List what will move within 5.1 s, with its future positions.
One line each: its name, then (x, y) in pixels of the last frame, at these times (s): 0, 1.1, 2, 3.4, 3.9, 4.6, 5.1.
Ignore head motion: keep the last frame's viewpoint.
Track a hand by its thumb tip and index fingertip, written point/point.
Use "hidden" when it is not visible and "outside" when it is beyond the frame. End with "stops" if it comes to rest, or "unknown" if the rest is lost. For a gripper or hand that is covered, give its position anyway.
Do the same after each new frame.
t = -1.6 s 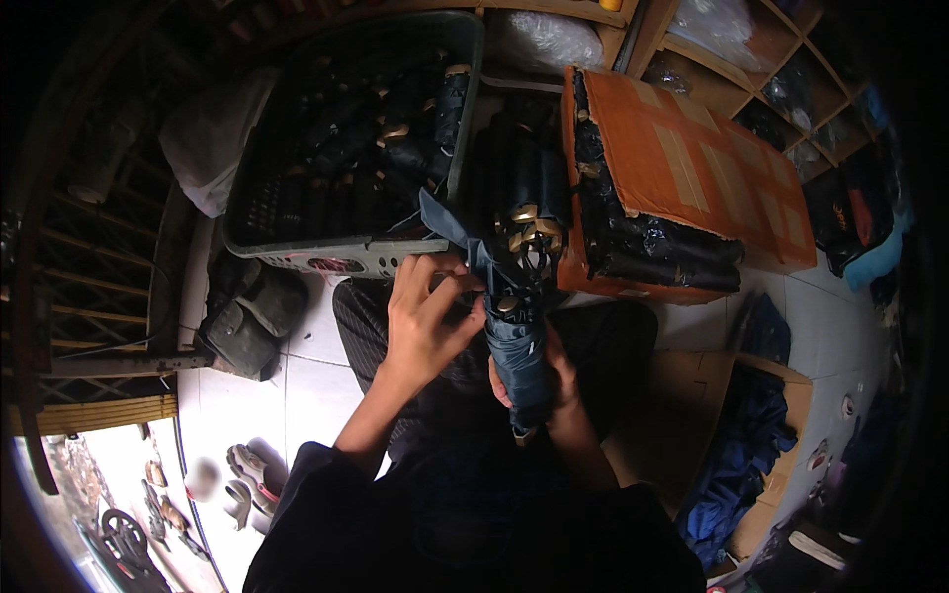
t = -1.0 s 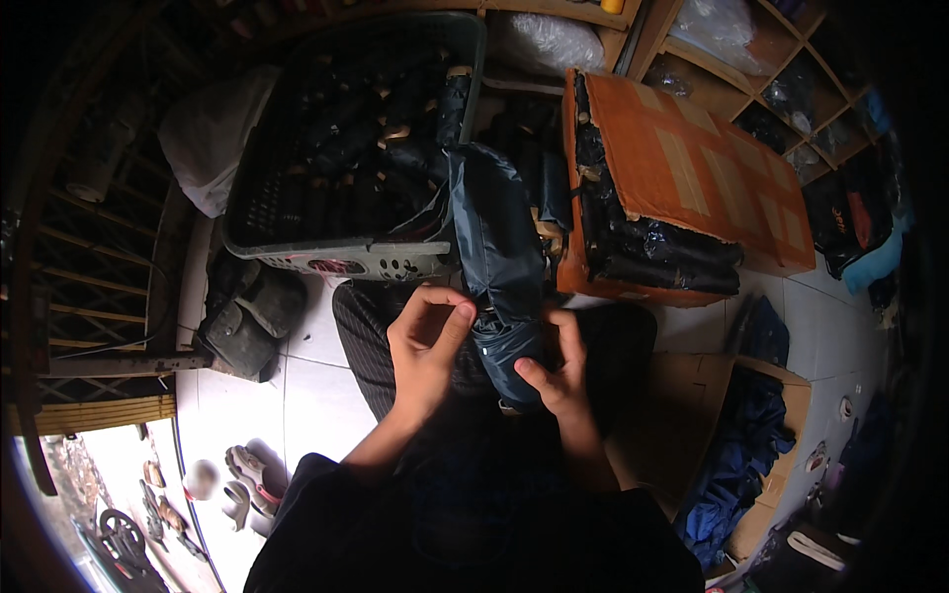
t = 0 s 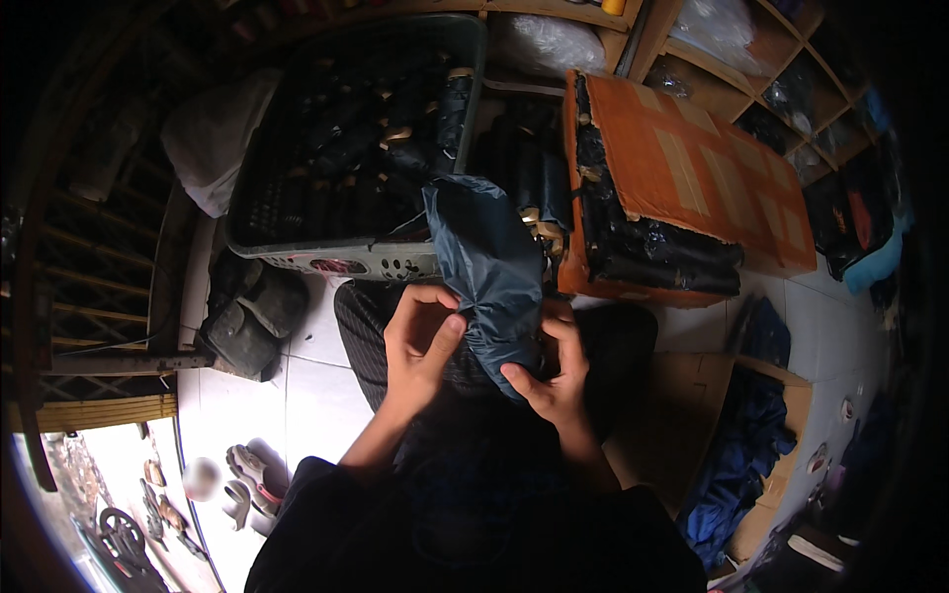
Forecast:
folded dark teal umbrella: (507, 350) (503, 346) (480, 342) (491, 327) (489, 387) (494, 346) (496, 341)
dark teal umbrella sleeve: (486, 255) (480, 264) (449, 252) (459, 263) (480, 282) (471, 271) (468, 269)
left hand: (458, 328)/(448, 310) (435, 336)/(448, 320) (449, 321)/(450, 272) (431, 309)/(440, 273) (438, 330)/(469, 314) (457, 326)/(465, 298) (481, 339)/(467, 299)
right hand: (503, 366)/(530, 317) (500, 365)/(534, 320) (471, 362)/(496, 311) (474, 353)/(505, 311) (497, 360)/(498, 318) (483, 364)/(511, 315) (479, 359)/(509, 314)

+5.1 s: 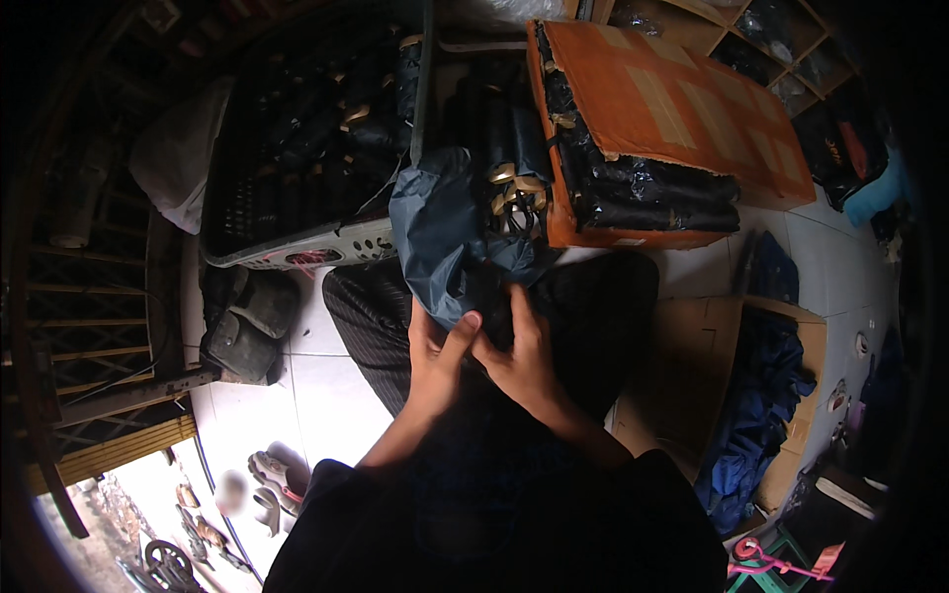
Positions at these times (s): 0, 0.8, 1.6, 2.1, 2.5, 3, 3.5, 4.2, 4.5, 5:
folded dark teal umbrella: (480, 308) (481, 314) (482, 324) (476, 310) (483, 304) (468, 317) (459, 325) (484, 340) (501, 332) (503, 311)
dark teal umbrella sleeve: (439, 237) (420, 239) (417, 233) (406, 237) (417, 227) (394, 240) (381, 245) (430, 251) (459, 227) (467, 221)
left hand: (461, 309)/(444, 268) (449, 310)/(455, 288) (455, 317)/(455, 289) (453, 310)/(450, 287) (454, 302)/(447, 270) (419, 279)/(444, 270) (414, 307)/(431, 246) (473, 333)/(441, 259) (486, 322)/(466, 304) (495, 316)/(490, 311)
right hand: (466, 329)/(490, 277) (457, 340)/(493, 295) (479, 327)/(486, 292) (470, 329)/(484, 286) (476, 320)/(498, 291) (456, 357)/(490, 266) (457, 367)/(467, 284) (491, 324)/(473, 284) (499, 304)/(494, 268) (500, 294)/(514, 273)

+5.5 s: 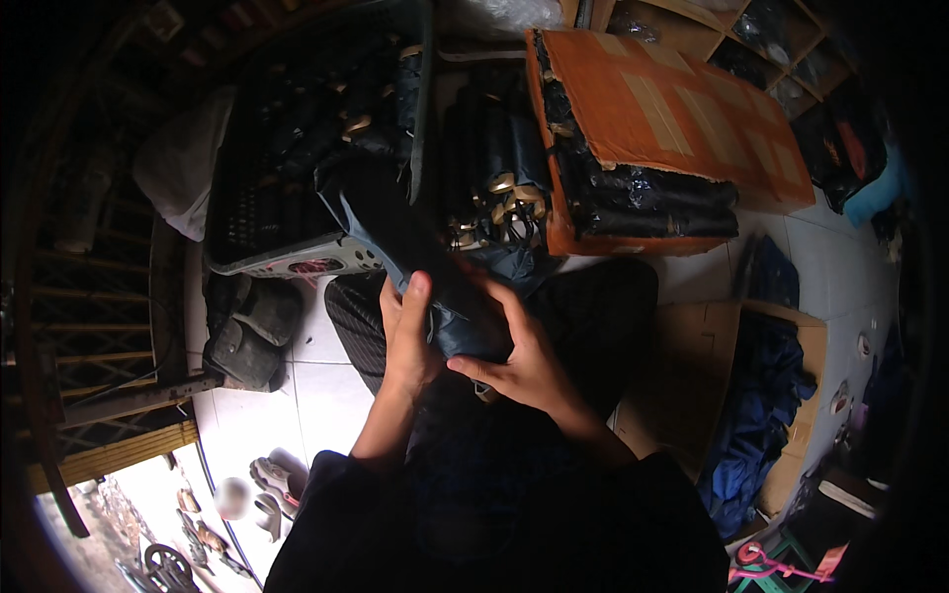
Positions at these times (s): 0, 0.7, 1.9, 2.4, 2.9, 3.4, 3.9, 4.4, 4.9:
folded dark teal umbrella: (460, 320) (445, 309) (439, 294) (432, 288) (414, 267) (416, 268) (394, 268) (404, 289) (484, 193)
dark teal umbrella sleeve: (397, 245) (377, 248) (403, 247) (410, 238) (399, 244) (409, 254) (385, 259) (399, 287) (483, 187)
left hand: (405, 275)/(437, 244) (424, 296)/(444, 255) (428, 276)/(438, 236) (451, 276)/(438, 248) (437, 297)/(449, 260) (463, 315)/(467, 284) (445, 290)/(443, 272) (419, 297)/(424, 269) (476, 305)/(474, 279)
right hand: (453, 358)/(478, 286) (454, 351)/(476, 286) (449, 335)/(457, 279) (461, 319)/(457, 273) (469, 318)/(457, 275) (457, 324)/(461, 282) (472, 326)/(459, 315) (471, 342)/(466, 302) (474, 222)/(481, 219)

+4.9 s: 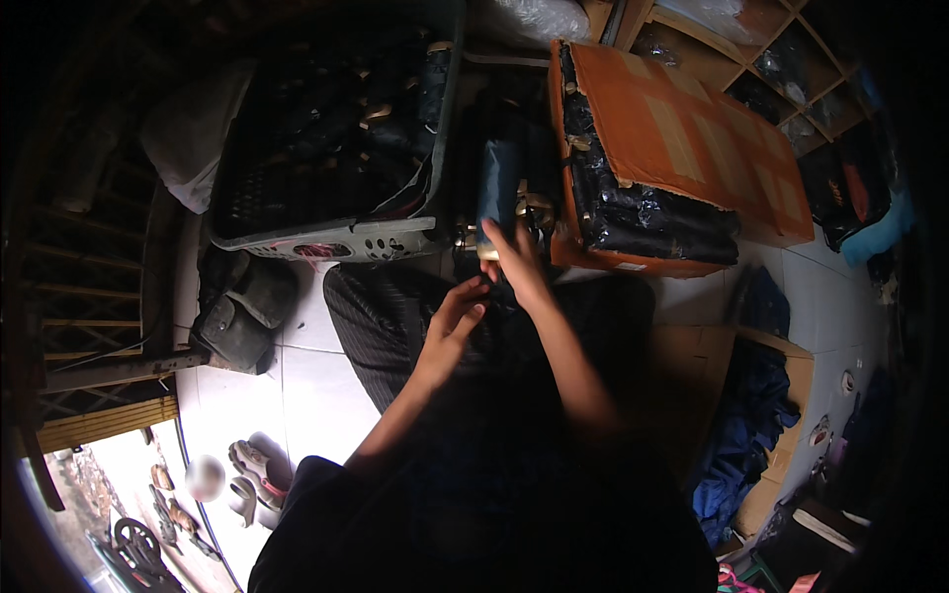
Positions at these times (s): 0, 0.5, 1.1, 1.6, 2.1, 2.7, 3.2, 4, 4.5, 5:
folded teal umbrella with white lettering: hidden hidden hidden hidden hidden (404, 29) (477, 1) (511, 144) (555, 209) (585, 272)
dark teal umbrella sleeve: hidden (509, 272) (493, 285) (410, 300) (417, 305) (416, 304) (404, 264) (363, 126) (447, 176) (448, 226)
left hand: (479, 306)/(479, 280) (497, 339)/(502, 318) (487, 306)/(477, 297) (384, 325)/(374, 322) (397, 323)/(386, 329) (394, 322)/(385, 328) (362, 323)/(360, 332) (303, 163)/(307, 142) (391, 183)/(401, 155) (414, 216)/(422, 205)
right hand: (485, 224)/(490, 222) (516, 284)/(524, 270) (513, 281)/(509, 276) (398, 134)/(394, 144) (391, 70)/(373, 50) (411, 38)/(408, 11) (501, 13)/outside (600, 122)/(565, 77) (610, 197)/(560, 154) (641, 252)/(582, 218)

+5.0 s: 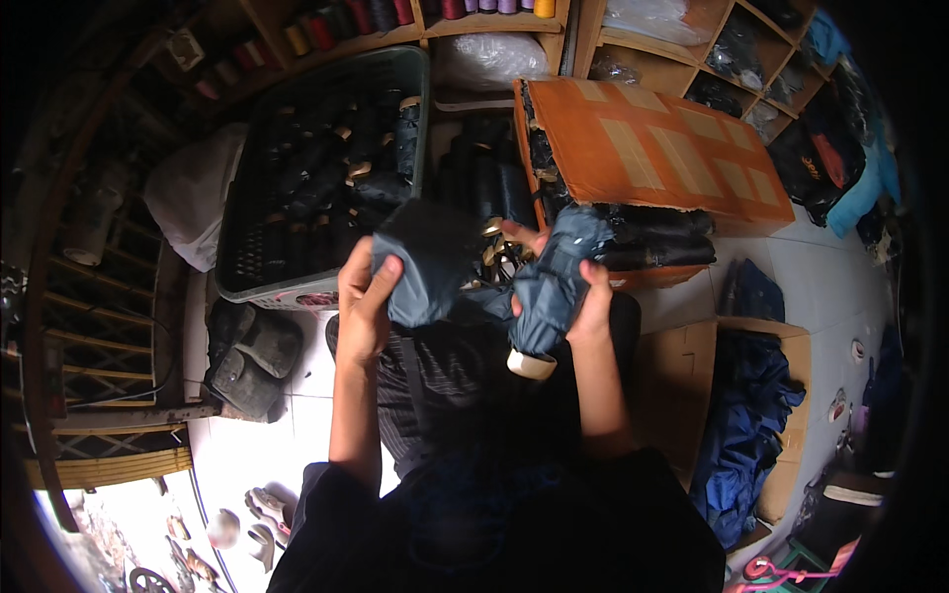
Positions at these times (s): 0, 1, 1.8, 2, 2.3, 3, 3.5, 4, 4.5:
folded teal umbrella with white lettering: (552, 289) (541, 355) (549, 358) (552, 356) (545, 365) (554, 360) (554, 345) (563, 340) (526, 359)
dark teal umbrella sleeve: (424, 264) (509, 258) (495, 269) (510, 309) (499, 299) (500, 286) (513, 281) (505, 281) (499, 276)
left hand: (394, 258)/(401, 249) (512, 278)/(505, 270) (507, 305)/(509, 290) (490, 302)/(494, 284) (512, 320)/(520, 301) (528, 331)/(537, 317) (517, 327)/(529, 310) (551, 353)/(555, 347) (517, 309)/(511, 301)
right hand: (599, 262)/(543, 242) (533, 386)/(514, 304) (552, 365)/(531, 317) (544, 362)/(540, 316) (536, 361)/(545, 308) (531, 353)/(551, 314) (528, 350)/(557, 314) (534, 345)/(563, 311) (519, 335)/(519, 311)

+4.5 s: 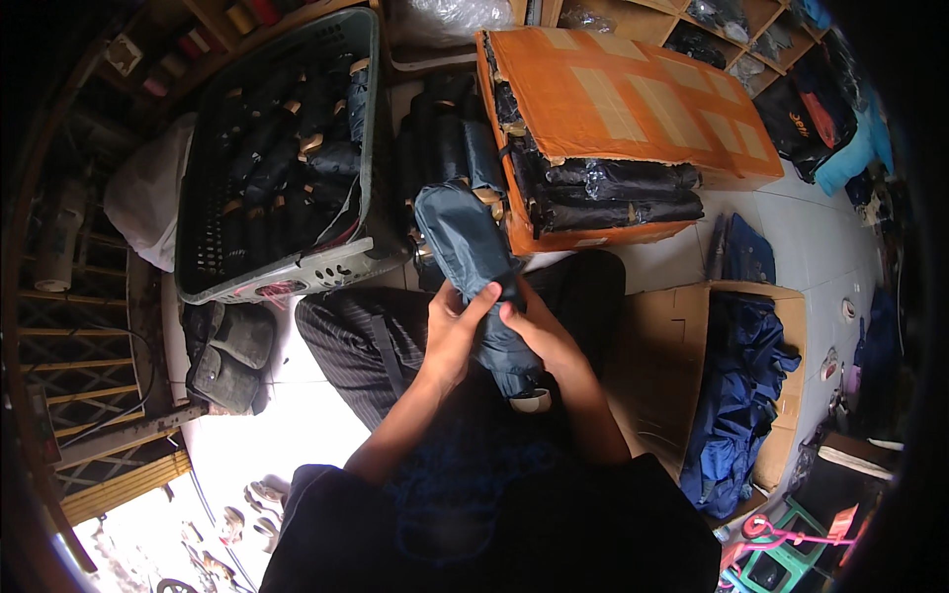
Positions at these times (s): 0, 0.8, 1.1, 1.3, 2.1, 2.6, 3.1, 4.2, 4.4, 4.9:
folded teal umbrella with white lettering: (501, 334) (477, 303) (445, 286) (444, 267) (482, 273) (447, 147) hidden hidden hidden hidden
dark teal umbrella sleeve: (466, 245) (455, 264) (426, 261) (434, 249) (479, 266) (445, 139) hidden hidden hidden hidden
dark teal umbrella sleeve: hidden hidden hidden hidden hidden hidden (444, 271) (436, 263) (419, 182) (317, 117)
left hand: (486, 281)/(481, 271) (477, 306)/(482, 291) (440, 273)/(464, 257) (458, 260)/(473, 248) (509, 293)/(510, 283) (442, 293)/(445, 281) (448, 306)/(453, 298) (388, 289)/(379, 288) (288, 148)/(279, 148) (286, 154)/(273, 133)
right hand: (491, 308)/(491, 279) (505, 328)/(481, 306) (487, 332)/(480, 306) (497, 316)/(484, 306) (532, 285)/(511, 280) (448, 135)/(459, 138) (466, 258)/(462, 256) (478, 229)/(482, 232) (437, 193)/(448, 206) (332, 132)/(339, 138)

